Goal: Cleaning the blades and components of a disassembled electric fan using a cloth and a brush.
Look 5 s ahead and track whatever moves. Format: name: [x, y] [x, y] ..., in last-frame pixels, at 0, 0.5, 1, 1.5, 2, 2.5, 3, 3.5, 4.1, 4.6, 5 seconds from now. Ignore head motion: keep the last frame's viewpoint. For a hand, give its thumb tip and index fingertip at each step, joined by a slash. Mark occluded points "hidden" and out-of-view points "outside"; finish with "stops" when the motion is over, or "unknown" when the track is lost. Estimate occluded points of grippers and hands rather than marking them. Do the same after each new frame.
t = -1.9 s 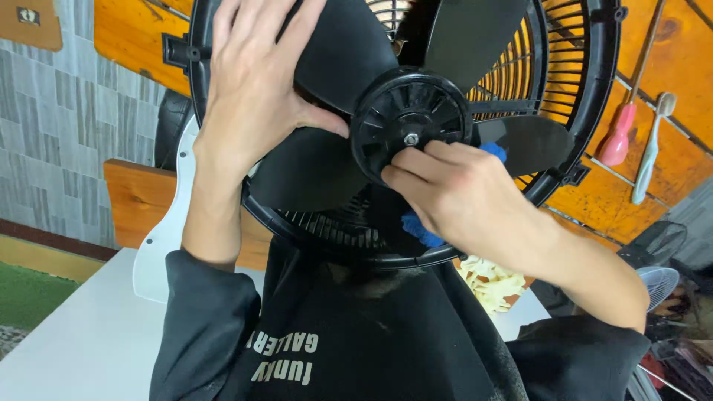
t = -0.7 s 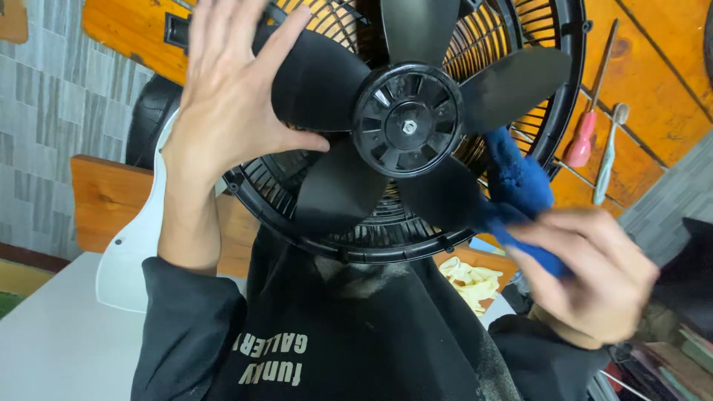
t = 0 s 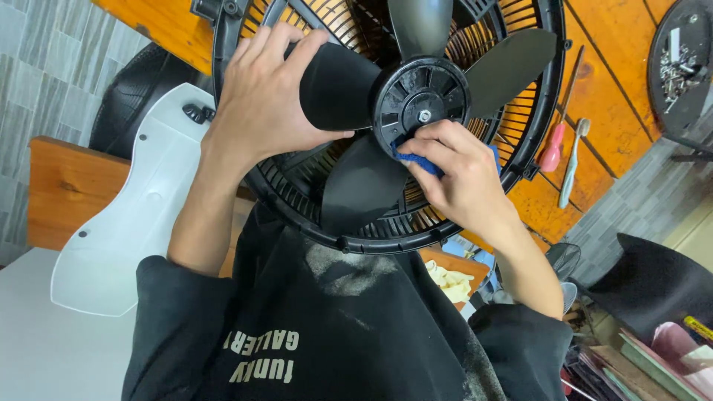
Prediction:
blue cloth: [424, 164] [426, 159] [422, 163] [441, 156] [459, 237] [424, 223] [441, 196] [401, 138] [404, 145] [458, 145] [436, 142]
left hand: [354, 125]/[328, 42] [347, 136]/[323, 50] [345, 140]/[320, 51] [343, 141]/[318, 51] [415, 275]/[420, 223] [402, 242]/[397, 238] [354, 151]/[351, 19] [362, 165]/[342, 76] [360, 165]/[342, 77] [359, 163]/[346, 77] [356, 179]/[341, 92]
right hand: [405, 157]/[402, 148] [410, 149]/[410, 142] [413, 156]/[410, 148] [431, 139]/[435, 131] [452, 283]/[457, 267] [424, 243]/[411, 229] [430, 189]/[433, 172] [397, 138]/[398, 130] [389, 143]/[389, 133] [445, 139]/[449, 127] [401, 125]/[403, 123]

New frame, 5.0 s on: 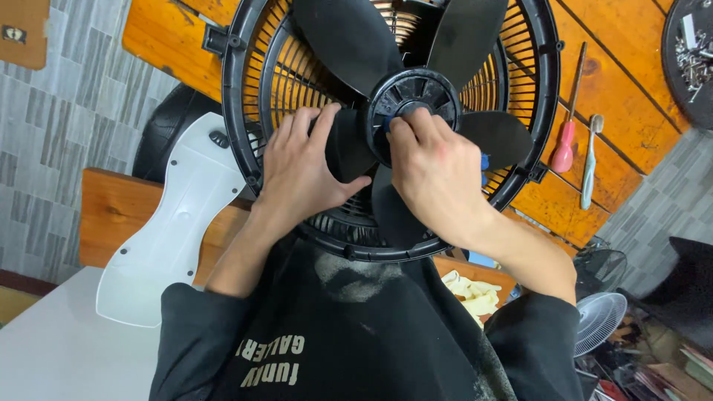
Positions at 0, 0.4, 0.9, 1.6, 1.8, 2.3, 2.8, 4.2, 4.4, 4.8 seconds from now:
blue cloth: [429, 145] [420, 145] [459, 218] [464, 235] [453, 224] [488, 162] [452, 102] [424, 124] [433, 115] [460, 162]
left hand: [360, 186]/[339, 107] [369, 185]/[339, 115] [403, 225]/[396, 175] [456, 260]/[443, 255] [458, 254]/[446, 250] [408, 177]/[391, 115] [405, 174]/[383, 113] [406, 173]/[375, 104] [407, 173]/[376, 105] [415, 184]/[383, 115]
right hand: [394, 132]/[396, 130] [386, 135]/[391, 132] [439, 252]/[442, 239] [458, 268]/[451, 244] [453, 264]/[443, 250] [500, 151]/[499, 138] [445, 103]/[454, 86] [402, 121]/[410, 123] [411, 112]/[418, 111] [438, 161]/[445, 168]

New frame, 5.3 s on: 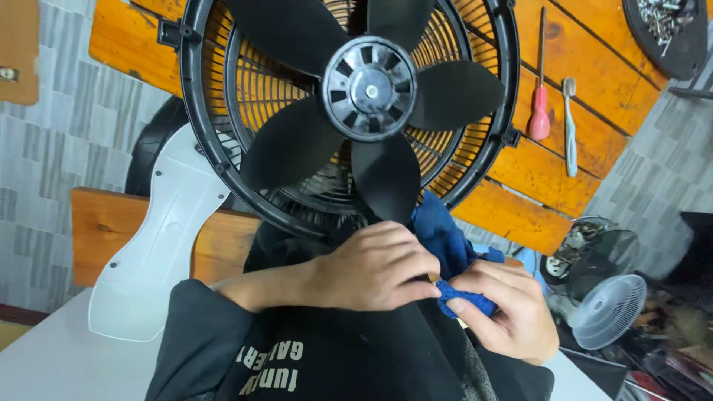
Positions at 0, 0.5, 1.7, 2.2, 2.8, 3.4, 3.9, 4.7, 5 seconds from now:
blue cloth: [451, 254] [457, 272] [458, 248] [366, 130] [370, 126] [375, 125] [368, 128] [369, 114] [362, 119]
left hand: [440, 293]/[436, 275] [437, 307]/[428, 302] [299, 95]/outside [300, 152]/[250, 88] [304, 155]/[251, 89] [304, 155]/[253, 88] [307, 160]/[254, 95] [308, 159]/[254, 98] [307, 156]/[253, 102]
right hand: [449, 299]/[449, 289] [439, 305]/[438, 296] [451, 279]/[470, 263] [355, 128]/[354, 115] [357, 125]/[362, 114] [362, 127]/[363, 118] [357, 125]/[373, 121] [356, 114]/[365, 107] [350, 122]/[352, 113]

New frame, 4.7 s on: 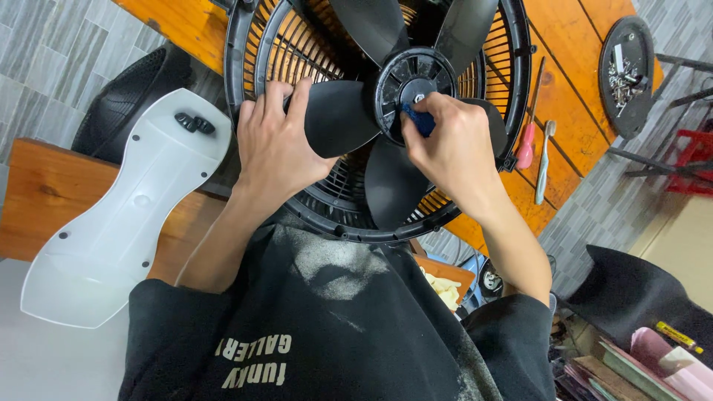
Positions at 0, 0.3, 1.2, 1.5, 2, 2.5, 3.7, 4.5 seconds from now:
blue cloth: [420, 120] [416, 124] [418, 133] [431, 140] [422, 136] [430, 240] [434, 161] [417, 135]
left hand: [344, 152]/[310, 81] [344, 148]/[308, 85] [373, 211]/[328, 150] [373, 209]/[329, 152] [378, 213]/[332, 157] [420, 240]/[424, 215] [360, 122]/[369, 5] [369, 149]/[335, 74]
right hand: [408, 117]/[417, 112] [403, 124]/[408, 116] [410, 126]/[411, 119] [423, 131]/[423, 126] [412, 128]/[413, 124] [418, 242]/[423, 245] [428, 133]/[434, 124] [405, 129]/[413, 121]

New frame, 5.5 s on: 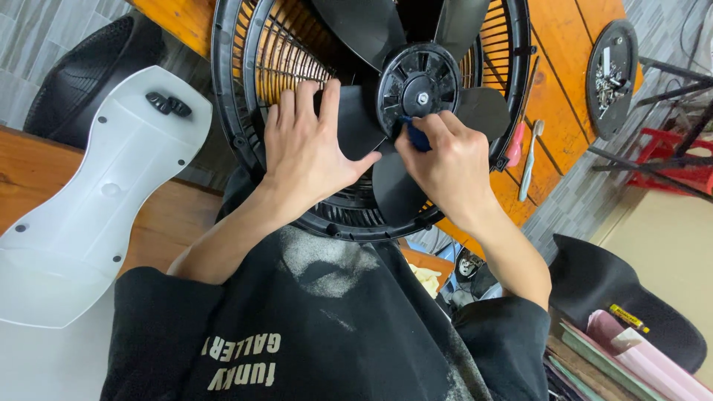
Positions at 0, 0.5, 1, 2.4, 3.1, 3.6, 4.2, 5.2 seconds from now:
blue cloth: [417, 135] [485, 139] [418, 119] [429, 117] [458, 98] [459, 91] [509, 167] [423, 98]
left hand: [376, 155]/[331, 83] [366, 139]/[327, 68] unknown
right hand: [404, 127]/[416, 129] [468, 126]/[478, 129] [399, 115]/[415, 122] [408, 116]/[415, 109] [399, 115]/[414, 114] [407, 118]/[417, 116] [482, 126]/[501, 127] [406, 92]/[416, 87]

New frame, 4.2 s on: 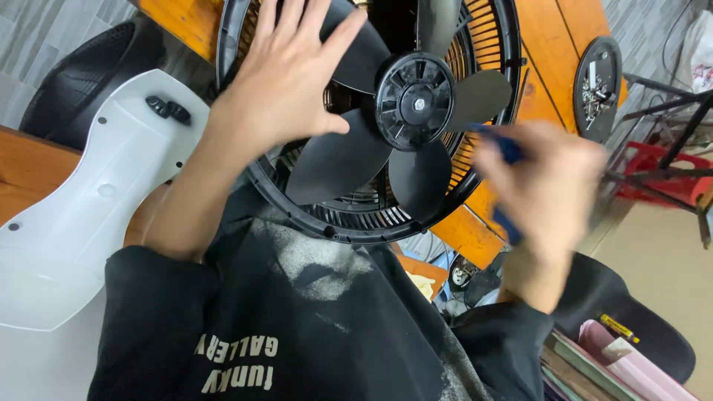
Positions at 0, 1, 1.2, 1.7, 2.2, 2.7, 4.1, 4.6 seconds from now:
blue cloth: [505, 173] [424, 106] [416, 107] [434, 112] [465, 101] [455, 85] [618, 282] [486, 223]
left hand: [345, 124]/[362, 13] [361, 134]/[331, 42] [361, 138]/[327, 55] [367, 146]/[322, 65] [360, 135]/[359, 25] [355, 112]/outside [352, 148]/[316, 52] [412, 200]/[406, 174]
right hand: [480, 133]/[498, 135] [409, 101]/[418, 97] [406, 104]/[418, 104] [421, 109]/[433, 119] [435, 116]/[444, 111] [418, 104]/[431, 101] [663, 268]/[672, 262] [504, 232]/[506, 228]

